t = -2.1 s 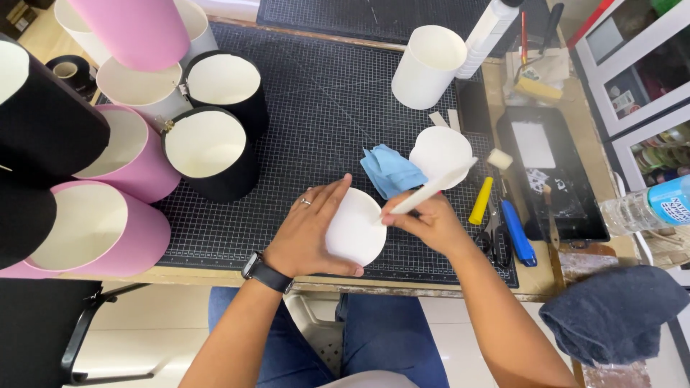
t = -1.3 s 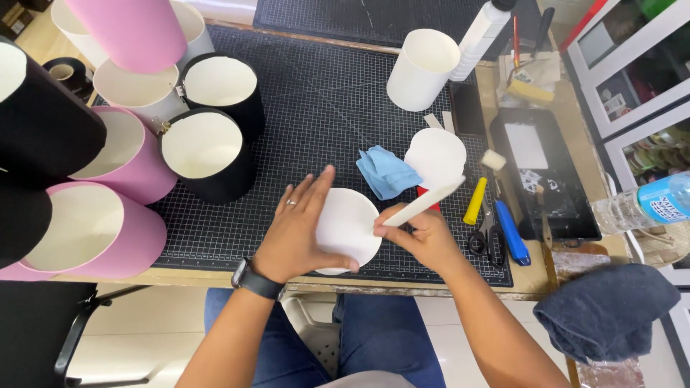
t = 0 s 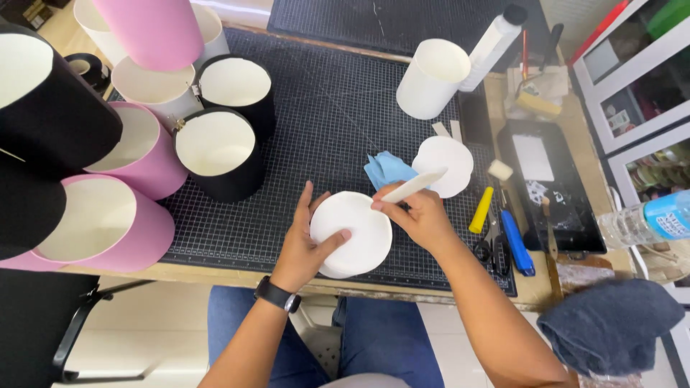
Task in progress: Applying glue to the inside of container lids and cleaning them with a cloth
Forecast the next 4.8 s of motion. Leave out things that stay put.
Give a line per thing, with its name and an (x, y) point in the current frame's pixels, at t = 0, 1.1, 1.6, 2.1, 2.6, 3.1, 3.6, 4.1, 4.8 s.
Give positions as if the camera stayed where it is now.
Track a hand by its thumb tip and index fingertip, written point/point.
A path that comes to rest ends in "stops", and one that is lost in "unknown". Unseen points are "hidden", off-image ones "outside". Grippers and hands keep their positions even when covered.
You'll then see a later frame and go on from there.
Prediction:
white bone folder: (412, 186) (385, 180) (367, 157) (355, 160) (384, 183) (413, 178) (418, 177) (427, 201) (408, 219)
right hand: (375, 204)/(373, 195) (357, 216)/(356, 205) (339, 194)/(337, 182) (334, 195)/(332, 185) (358, 226)/(353, 213) (374, 206)/(372, 198) (379, 204)/(376, 196) (384, 223)/(383, 214) (376, 241)/(373, 232)

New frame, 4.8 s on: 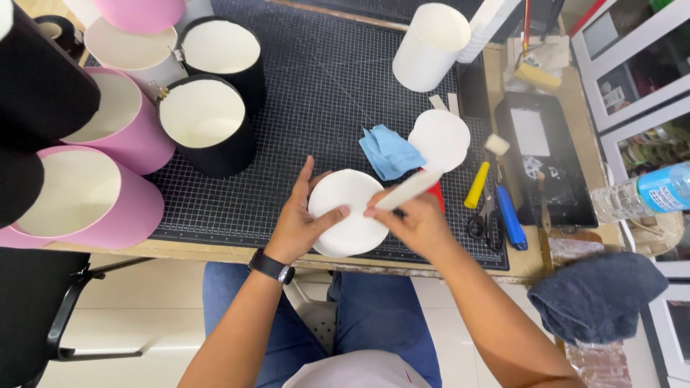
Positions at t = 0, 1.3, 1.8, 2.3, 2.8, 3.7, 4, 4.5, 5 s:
white cylindrical container: (347, 213) (343, 219) (342, 225) (336, 214) (334, 197) (367, 36) (358, 21) (343, 18) (343, 18)
white bone folder: (405, 192) (388, 143) (356, 165) (476, 124) (438, 195) hidden hidden (444, 195) (444, 195)
left hand: (348, 211)/(311, 159) (344, 265)/(294, 169) (358, 269)/(289, 186) (351, 258)/(267, 181) (263, 214)/(316, 175) (326, 188)/(343, 174) (306, 198)/(301, 163) (212, 45)/(197, 7) (249, 77)/(260, 39)
right hand: (373, 214)/(370, 206) (353, 184)/(353, 174) (330, 187)/(329, 177) (422, 150)/(429, 133) (446, 219)/(461, 199) (370, 76)/(381, 70) (361, 56)/(385, 21) (336, 165)/(327, 162) (317, 206)/(319, 220)

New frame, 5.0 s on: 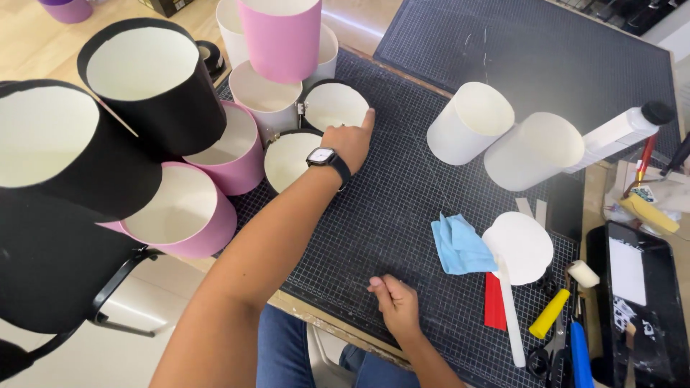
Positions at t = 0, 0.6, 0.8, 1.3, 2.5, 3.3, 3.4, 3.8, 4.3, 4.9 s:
pink cylindrical container: (280, 34) (277, 34) (266, 45) (275, 114) (256, 235) stops
white cylindrical container: (327, 52) (327, 52) (327, 52) (327, 52) (308, 51) (411, 27) (434, 68) (431, 252) (414, 302) (408, 319)
left hand: (351, 141)/(372, 110) (276, 25)/(290, 21) (259, 39)/(278, 36) (267, 154)/(286, 118) (257, 280)/(266, 257) (268, 277)/(270, 252) (279, 288)/(271, 263) outside/(347, 263) (392, 386)/(369, 268) (407, 376)/(398, 286)
right hand: (374, 282)/(371, 295) (367, 286)/(364, 278) (366, 286)/(364, 280) (364, 286)/(362, 279) (321, 84)/(318, 58) (422, 54)/(427, 50) (473, 104)/(480, 97) (472, 296)/(461, 266) (442, 376)/(429, 362) outside/(426, 384)

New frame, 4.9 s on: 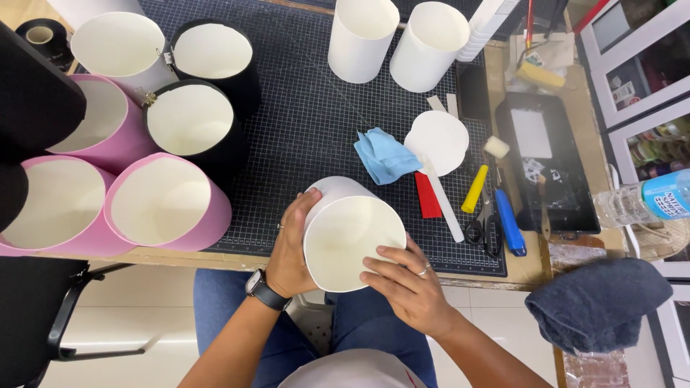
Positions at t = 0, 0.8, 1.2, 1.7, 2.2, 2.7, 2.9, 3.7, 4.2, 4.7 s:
white cylindrical container: (351, 235) (369, 241) (372, 238) (366, 238) (376, 238) (387, 239) (385, 223) (393, 205) (377, 206) (409, 207)
small wooden glue brush: (543, 207) (543, 207) (543, 207) (543, 207) (543, 207) (543, 207) (543, 207) (571, 184) (543, 150) (550, 172)
left hand: (348, 276)/(316, 201) (370, 274)/(279, 213) (378, 275)/(300, 200) (368, 274)/(331, 205) (373, 274)/(343, 202) (373, 275)/(349, 202) (369, 266)/(324, 186) (362, 247)/(332, 174) (341, 201)/(333, 175) (357, 203)/(371, 172)
right hand: (381, 280)/(363, 275) (442, 233)/(427, 208) (459, 256)/(471, 244) (349, 239)/(351, 231) (342, 244)/(355, 217) (356, 244)/(356, 214) (472, 200)/(475, 186) (594, 187)/(594, 187) (556, 148)/(553, 146) (566, 176)/(563, 175)

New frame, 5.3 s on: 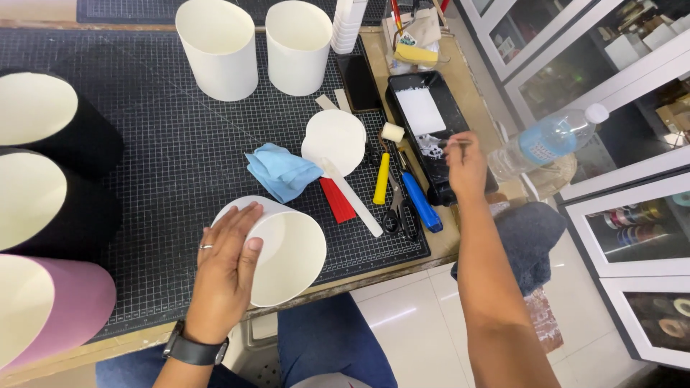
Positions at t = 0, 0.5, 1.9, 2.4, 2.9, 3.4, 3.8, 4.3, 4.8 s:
small wooden glue brush: (441, 142) (444, 152) (264, 249) (264, 244) (255, 261) (248, 255) (244, 259) (244, 251) (250, 242)
left hand: (254, 243)/(261, 211) (248, 243)/(258, 212) (234, 240)/(246, 209) (239, 240)/(251, 211) (234, 242)/(249, 212) (228, 246)/(246, 216) (221, 244)/(241, 214) stops
right hand: (455, 143)/(452, 140) (459, 147)/(457, 144) (284, 269)/(276, 261) (282, 258)/(272, 248) (274, 278)/(264, 275) (259, 279)/(249, 271) (260, 280)/(247, 271) (256, 270)/(244, 258) (264, 261)/(251, 251)

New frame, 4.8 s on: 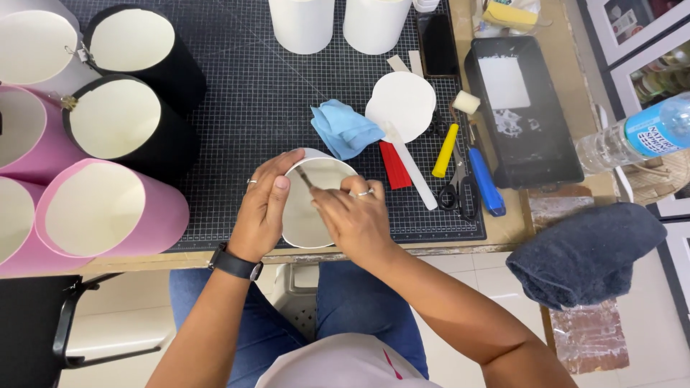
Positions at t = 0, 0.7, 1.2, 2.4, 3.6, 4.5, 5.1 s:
white cylindrical container: (317, 199) (324, 200) (326, 199) (332, 200) (326, 196) stops
small wooden glue brush: (307, 181) (324, 175) (335, 182) (506, 102) (339, 198) (315, 194) (316, 186)
left hand: (280, 178)/(302, 155) (296, 178)/(314, 154) (301, 178)/(314, 152) (315, 189)/(323, 159) (291, 165)/(313, 148) (305, 175)/(326, 151) (305, 166)/(329, 142)
right hand: (317, 203)/(307, 191) (327, 192)/(325, 182) (334, 198)/(337, 194) (511, 105)/(514, 99) (375, 224)/(364, 222) (322, 211)/(313, 203) (325, 203)/(315, 195)

